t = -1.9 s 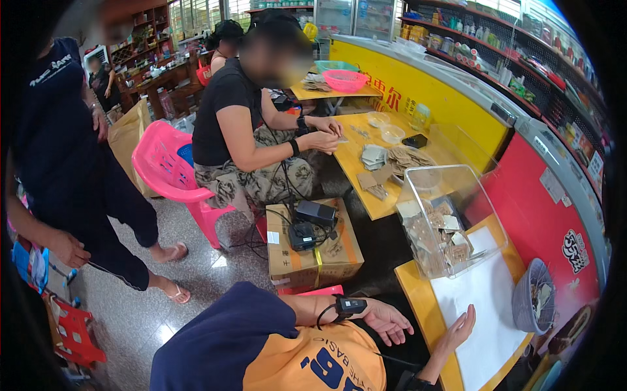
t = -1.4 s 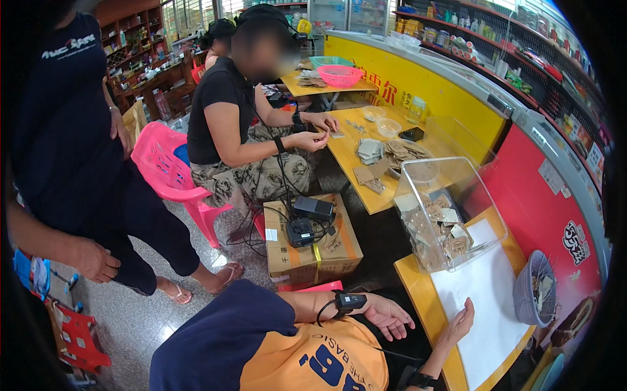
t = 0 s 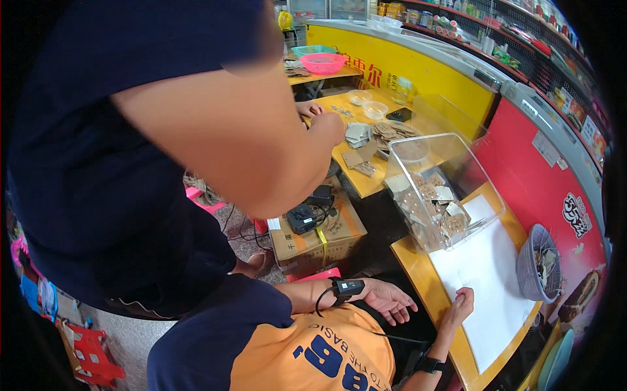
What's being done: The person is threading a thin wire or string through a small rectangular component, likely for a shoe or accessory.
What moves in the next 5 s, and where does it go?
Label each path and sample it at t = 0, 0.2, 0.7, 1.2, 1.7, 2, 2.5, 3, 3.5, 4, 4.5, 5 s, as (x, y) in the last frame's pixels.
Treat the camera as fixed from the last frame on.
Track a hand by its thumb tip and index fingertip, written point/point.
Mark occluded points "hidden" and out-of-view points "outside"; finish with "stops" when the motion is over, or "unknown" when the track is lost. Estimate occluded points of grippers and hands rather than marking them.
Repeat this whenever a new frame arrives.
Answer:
right hand: (462, 294)/(457, 292) (463, 290)/(459, 287) (467, 286)/(458, 286) (468, 286)/(467, 279) (458, 291)/(453, 291) (458, 291)/(454, 290) (465, 285)/(460, 282) (465, 285)/(477, 274) (463, 286)/(472, 275) (460, 283)/(468, 274) (459, 285)/(472, 275) (431, 244)/(461, 230)

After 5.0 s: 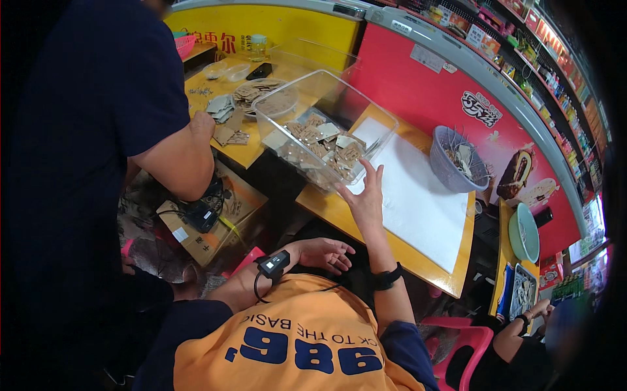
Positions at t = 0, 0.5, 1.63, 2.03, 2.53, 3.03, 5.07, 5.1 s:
clear plastic bin of cards: (324, 130) (326, 131) (381, 122) (381, 113) (388, 115) stops
white foam sheet: (416, 193) (416, 193) (416, 193) (416, 193) (416, 193) (403, 193) (393, 206) (392, 206)
left hand: (344, 249)/(353, 252) (347, 250)/(355, 253) (341, 258)/(350, 261) (339, 253)/(349, 255) (322, 209)/(335, 210) (337, 196)/(341, 175) (318, 227)/(331, 203) (317, 227)/(330, 203)
right hand: (336, 184)/(361, 159) (342, 177)/(351, 176) (408, 156)/(417, 147) (404, 143)/(412, 139) (408, 186)/(425, 173) (393, 225)/(410, 213) (378, 269)/(394, 239) (378, 269)/(394, 240)

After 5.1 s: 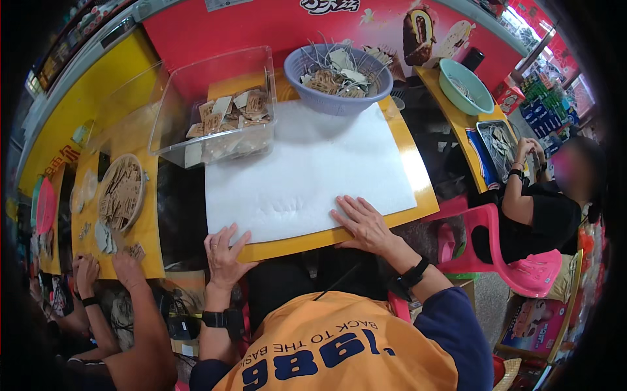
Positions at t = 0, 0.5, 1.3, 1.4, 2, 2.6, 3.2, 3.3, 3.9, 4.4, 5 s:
clear plastic bin of cards: (218, 108) (218, 108) (218, 108) (218, 108) (214, 104) (227, 88) stops
left hand: (258, 257)/(246, 232) (254, 253)/(246, 232) (261, 249)/(246, 225) (262, 248)/(246, 224) (261, 243)/(246, 222) (263, 245)/(249, 224) (261, 240)/(251, 219) (258, 245)/(247, 224) (254, 245)/(241, 224) (247, 237)/(240, 221) (304, 207)/(303, 200)
right hand: (340, 245)/(333, 210) (339, 238)/(336, 208) (353, 82)/(345, 87) (352, 85)/(343, 89) (254, 135)/(261, 116) (270, 104)/(278, 91) (237, 353)/(195, 321) outside/(214, 389) (578, 270)/(560, 88) (578, 214)/(568, 145) (551, 283)/(565, 268)

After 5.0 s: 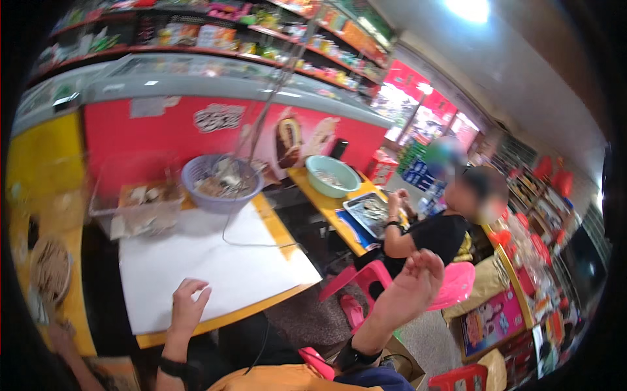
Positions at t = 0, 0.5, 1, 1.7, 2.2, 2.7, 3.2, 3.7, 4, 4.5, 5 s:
clear plastic bin of cards: (137, 195) (137, 195) (137, 195) (137, 195) (137, 195) (137, 195) (140, 189) (137, 186) (132, 186) (131, 190) (138, 167)
bundle of gray cords: (257, 147) (214, 236) (214, 236) (214, 236) (219, 237) stops
left hand: (206, 289)/(204, 284) (180, 292)/(179, 289) (177, 294)/(179, 292) (167, 288)/(168, 287) (169, 283)/(171, 284) (148, 252)/(159, 265) (128, 191)/(131, 209) (133, 211)/(137, 217) (136, 236)/(141, 237) (138, 245)/(138, 240) (139, 210)/(141, 209)
right hand: (421, 270)/(430, 254) (258, 238)/(257, 227) (242, 272)/(240, 269) (301, 243)/(301, 242) (264, 251)/(265, 249) (243, 256)/(247, 257) (235, 255)/(239, 257) stops

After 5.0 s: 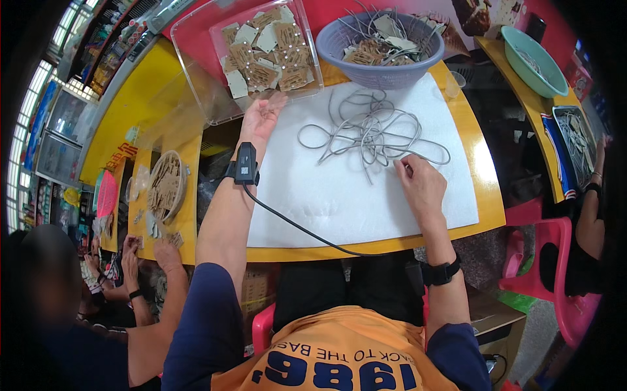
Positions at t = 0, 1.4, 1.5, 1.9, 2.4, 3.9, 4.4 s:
small stack of brown cards: hidden hidden hidden (284, 81) (346, 273) (334, 266) (338, 269)
single gray cord: hidden hidden hidden hidden hidden (431, 139) (466, 220)
left hand: (263, 101)/(268, 99) (288, 81)/(279, 82) (294, 82)/(277, 83) (281, 79)/(278, 78) (333, 267)/(336, 255) (334, 266)/(347, 253) (335, 265)/(350, 258)
right hand: (397, 162)/(403, 165) (397, 164)/(403, 166) (397, 164)/(403, 167) (394, 161)/(401, 164) (399, 161)/(404, 163) (433, 155)/(431, 138) unknown

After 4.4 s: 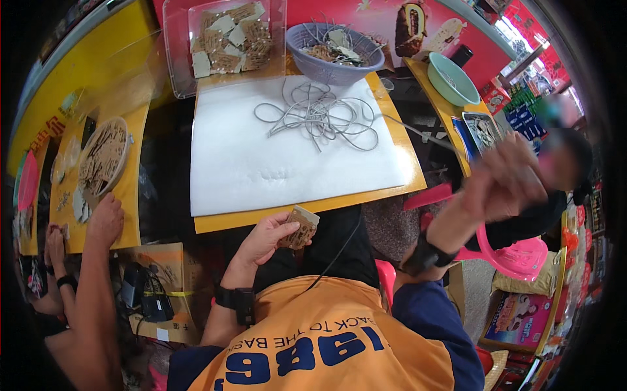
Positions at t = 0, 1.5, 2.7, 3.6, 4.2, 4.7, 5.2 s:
small stack of brown cards: (299, 228) (298, 227) (301, 230) (301, 233) (301, 228) (292, 234) (289, 236)
single gray cord: (426, 135) (326, 211) (318, 239) (317, 243) hidden hidden hidden
left hand: (298, 223)/(308, 217) (292, 217)/(298, 210) (298, 224)/(299, 218) (299, 227)/(299, 218) (297, 222)/(296, 215) (291, 218)/(293, 212) (285, 218)/(287, 211)
right hand: (532, 189)/(529, 181) (333, 196)/(327, 190) (311, 213)/(307, 211) (310, 219)/(302, 219) (309, 217)/(302, 213) (302, 219)/(302, 210) (298, 222)/(302, 216)

